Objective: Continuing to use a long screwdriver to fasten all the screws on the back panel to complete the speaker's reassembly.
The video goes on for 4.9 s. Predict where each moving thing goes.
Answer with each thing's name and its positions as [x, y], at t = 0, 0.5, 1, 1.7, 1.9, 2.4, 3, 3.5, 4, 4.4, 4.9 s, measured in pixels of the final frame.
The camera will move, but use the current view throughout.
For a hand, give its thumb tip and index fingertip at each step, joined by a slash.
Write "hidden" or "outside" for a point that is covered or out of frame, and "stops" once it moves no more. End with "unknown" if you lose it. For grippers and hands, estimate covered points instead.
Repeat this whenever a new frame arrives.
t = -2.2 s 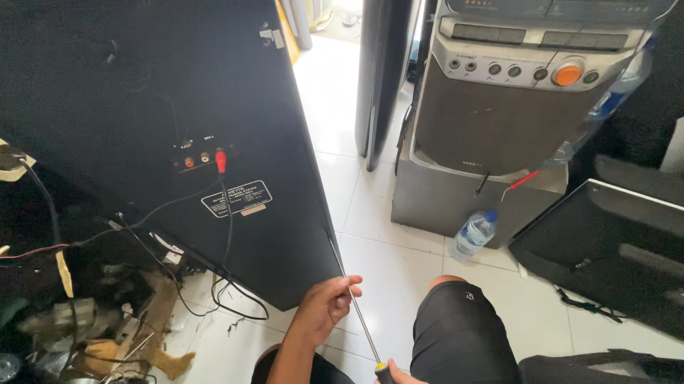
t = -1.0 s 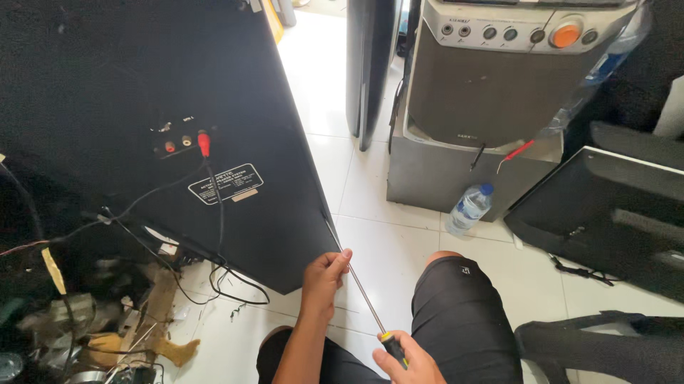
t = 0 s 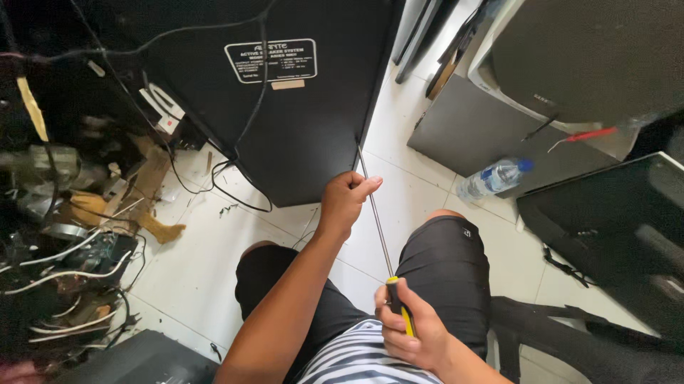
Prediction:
long screwdriver with yellow and black handle: [385, 251] [382, 247] [382, 245] [374, 244] [375, 240] [375, 238] [335, 262] [353, 254] [302, 258] [291, 258] [285, 259]
left hand: [381, 184]/[360, 201] [381, 182]/[362, 200] [380, 181]/[363, 196] [299, 229]/[300, 217] [277, 233]/[282, 230] [270, 239]/[276, 236] [244, 204]/[260, 209] [273, 203]/[278, 209] [271, 170]/[266, 163] [262, 168]/[261, 160] [259, 169]/[258, 159]
right hand: [401, 287]/[384, 307] [384, 278]/[369, 281] [388, 253]/[388, 289] [380, 250]/[370, 282] [379, 244]/[384, 281] [378, 242]/[384, 277] [347, 271]/[366, 305] [371, 257]/[387, 288] [304, 262]/[305, 289] [291, 263]/[292, 291] [285, 264]/[286, 293]

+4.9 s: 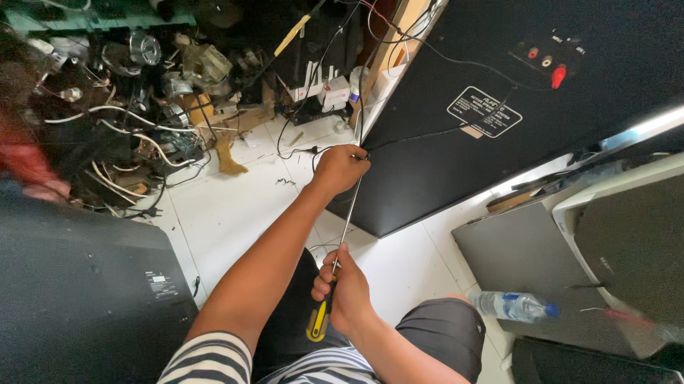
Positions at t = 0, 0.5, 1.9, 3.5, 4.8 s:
long screwdriver with yellow and black handle: [342, 245] [338, 242] [334, 239] [319, 242] [312, 242]
left hand: [368, 169]/[367, 162] [366, 167]/[364, 157] [350, 172]/[352, 191] [302, 306]/[285, 293] [297, 301]/[280, 288]
right hand: [345, 248]/[331, 270] [341, 246]/[327, 266] [328, 239]/[332, 255] [311, 272]/[297, 266] [304, 261]/[292, 261]

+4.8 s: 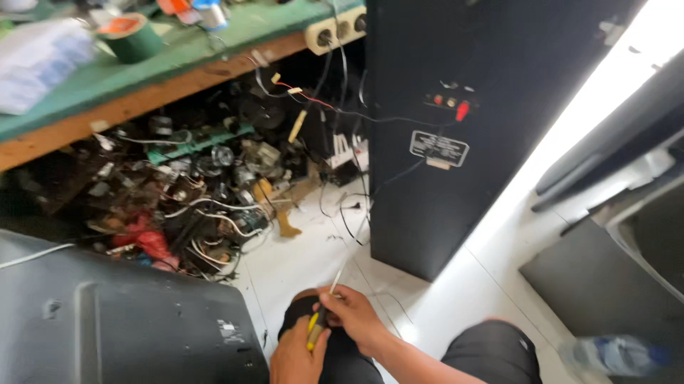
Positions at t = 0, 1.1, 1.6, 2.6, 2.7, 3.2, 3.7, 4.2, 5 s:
long screwdriver with yellow and black handle: [336, 282] [336, 274] stops
left hand: [329, 338]/[316, 327] [299, 312]/[332, 327] [307, 313]/[330, 325] [334, 319]/[323, 327] [325, 312]/[327, 329] [327, 319]/[314, 307] [324, 313]/[317, 323] [323, 311]/[319, 319] [317, 313]/[320, 312]

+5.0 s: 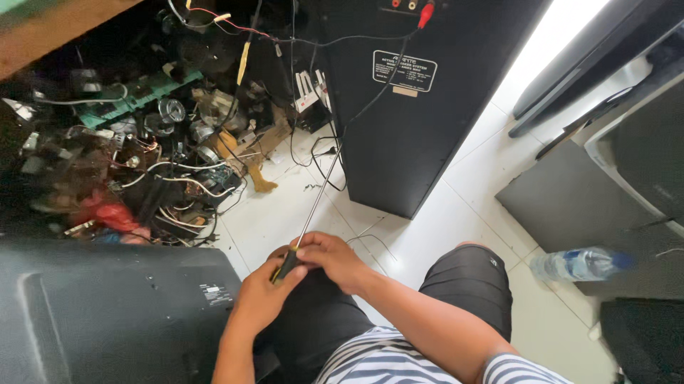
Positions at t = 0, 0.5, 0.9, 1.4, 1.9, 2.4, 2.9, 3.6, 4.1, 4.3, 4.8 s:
long screwdriver with yellow and black handle: [307, 224] [327, 245] [379, 285] [398, 290] [392, 257] [400, 277] [396, 276] [397, 272] [396, 271] [393, 266] [390, 249]
left hand: [291, 269]/[296, 268] [264, 279]/[262, 269] [301, 258]/[299, 244] [308, 247]/[306, 231] [287, 233]/[283, 220] [307, 245]/[317, 243] [297, 251]/[299, 254] [293, 252]/[292, 253] [294, 253]/[291, 263] [293, 250]/[298, 254] [270, 223]/[275, 220]
right hand: [300, 259]/[296, 256] [377, 286]/[355, 280] [412, 306]/[406, 301] [425, 313]/[420, 308] [416, 281]/[413, 279] [416, 296]/[414, 299] [412, 292]/[409, 296] [413, 291]/[410, 296] [408, 286]/[405, 290] [406, 283]/[404, 289] [406, 271]/[401, 273]

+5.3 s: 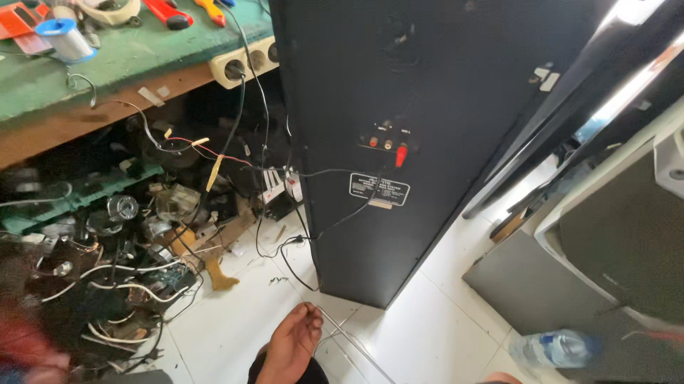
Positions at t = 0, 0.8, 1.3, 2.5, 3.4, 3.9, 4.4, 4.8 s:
long screwdriver with yellow and black handle: [381, 361] [401, 378] outside [447, 345] [494, 375] [468, 345] [455, 336] [460, 338]
left hand: [306, 314]/[311, 315] [334, 306]/[338, 307] [413, 265]/[418, 271] [457, 200]/[461, 202] [534, 273]/[486, 274] outside outside outside

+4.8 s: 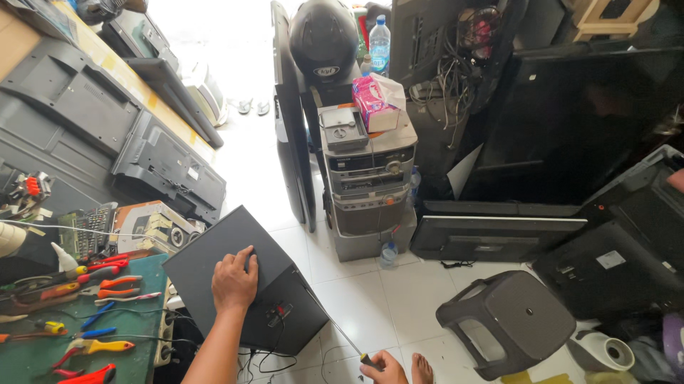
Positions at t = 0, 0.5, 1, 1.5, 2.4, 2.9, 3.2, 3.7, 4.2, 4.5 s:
long screwdriver with yellow and black handle: [346, 338] [345, 342] [346, 341] [346, 341] [343, 342] [339, 340] [341, 342] [345, 328] [344, 311] [343, 317]
left hand: [255, 265]/[250, 253] [255, 264]/[252, 253] [253, 265]/[251, 257] [253, 266]/[251, 257] [252, 267]/[251, 258] [252, 268]/[250, 258] [252, 267]/[250, 257] [285, 285]/[269, 256] [283, 285]/[272, 256] [277, 293]/[277, 264]
right hand: [359, 368]/[370, 372] [369, 361]/[363, 381] [372, 378]/[378, 376] [378, 374]/[395, 360] [364, 374]/outside [357, 366]/[354, 375] [350, 350]/[355, 370] [356, 340]/[363, 362] [355, 326]/[364, 340] [352, 328]/[359, 346]

